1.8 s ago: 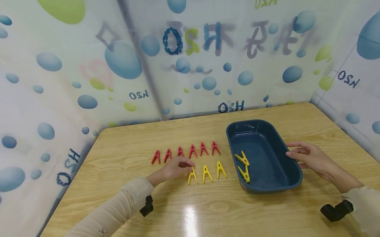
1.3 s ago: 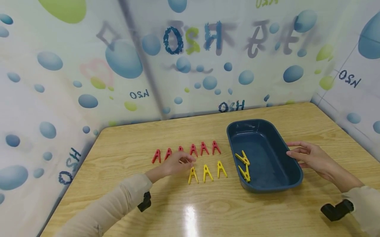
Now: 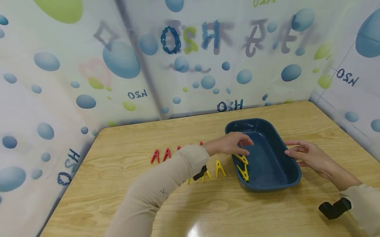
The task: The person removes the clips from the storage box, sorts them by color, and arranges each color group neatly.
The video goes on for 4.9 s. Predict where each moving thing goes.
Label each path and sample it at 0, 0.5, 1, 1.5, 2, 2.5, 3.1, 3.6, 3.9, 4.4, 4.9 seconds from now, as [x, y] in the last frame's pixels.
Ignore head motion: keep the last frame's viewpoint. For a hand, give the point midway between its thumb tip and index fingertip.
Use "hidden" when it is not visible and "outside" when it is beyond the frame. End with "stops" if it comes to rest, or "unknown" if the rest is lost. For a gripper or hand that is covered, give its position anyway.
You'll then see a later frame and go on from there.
yellow plastic clip: [242, 159] [242, 159] [245, 161] [248, 159] [251, 158] [252, 158] [251, 161] [253, 158] [254, 158] [256, 154] [239, 152]
left hand: [248, 150] [252, 157] [247, 160] [250, 159] [255, 156] [254, 158] [253, 160] [255, 158] [256, 158] [259, 154] [241, 150]

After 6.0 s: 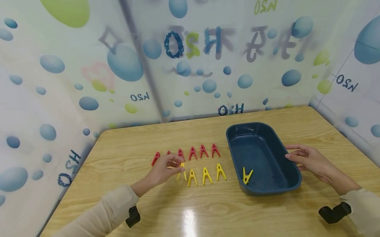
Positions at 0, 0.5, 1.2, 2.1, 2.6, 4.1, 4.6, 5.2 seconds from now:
yellow plastic clip: [182, 170] [178, 176] [178, 179] [179, 175] stops
left hand: [180, 167] [176, 171] [176, 174] [196, 159] [234, 161] [253, 175] stops

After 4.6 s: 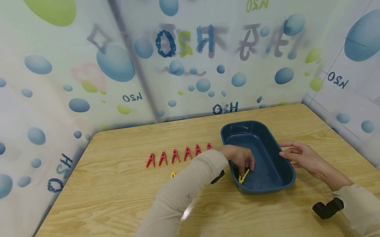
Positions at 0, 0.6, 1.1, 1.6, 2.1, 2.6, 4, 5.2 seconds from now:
yellow plastic clip: [243, 176] [245, 177] [246, 177] [247, 177] [256, 171] [256, 170] [245, 162] [170, 178]
left hand: [244, 173] [246, 173] [251, 172] [246, 174] [248, 170] [256, 170] [246, 163] [171, 176]

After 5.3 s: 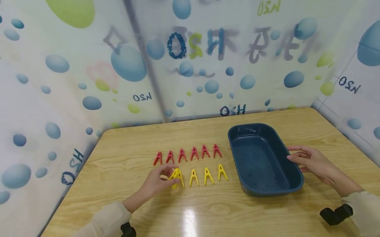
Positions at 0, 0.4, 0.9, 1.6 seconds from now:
yellow plastic clip: [175, 176] [166, 176] [165, 178] [166, 179]
left hand: [175, 174] [165, 173] stops

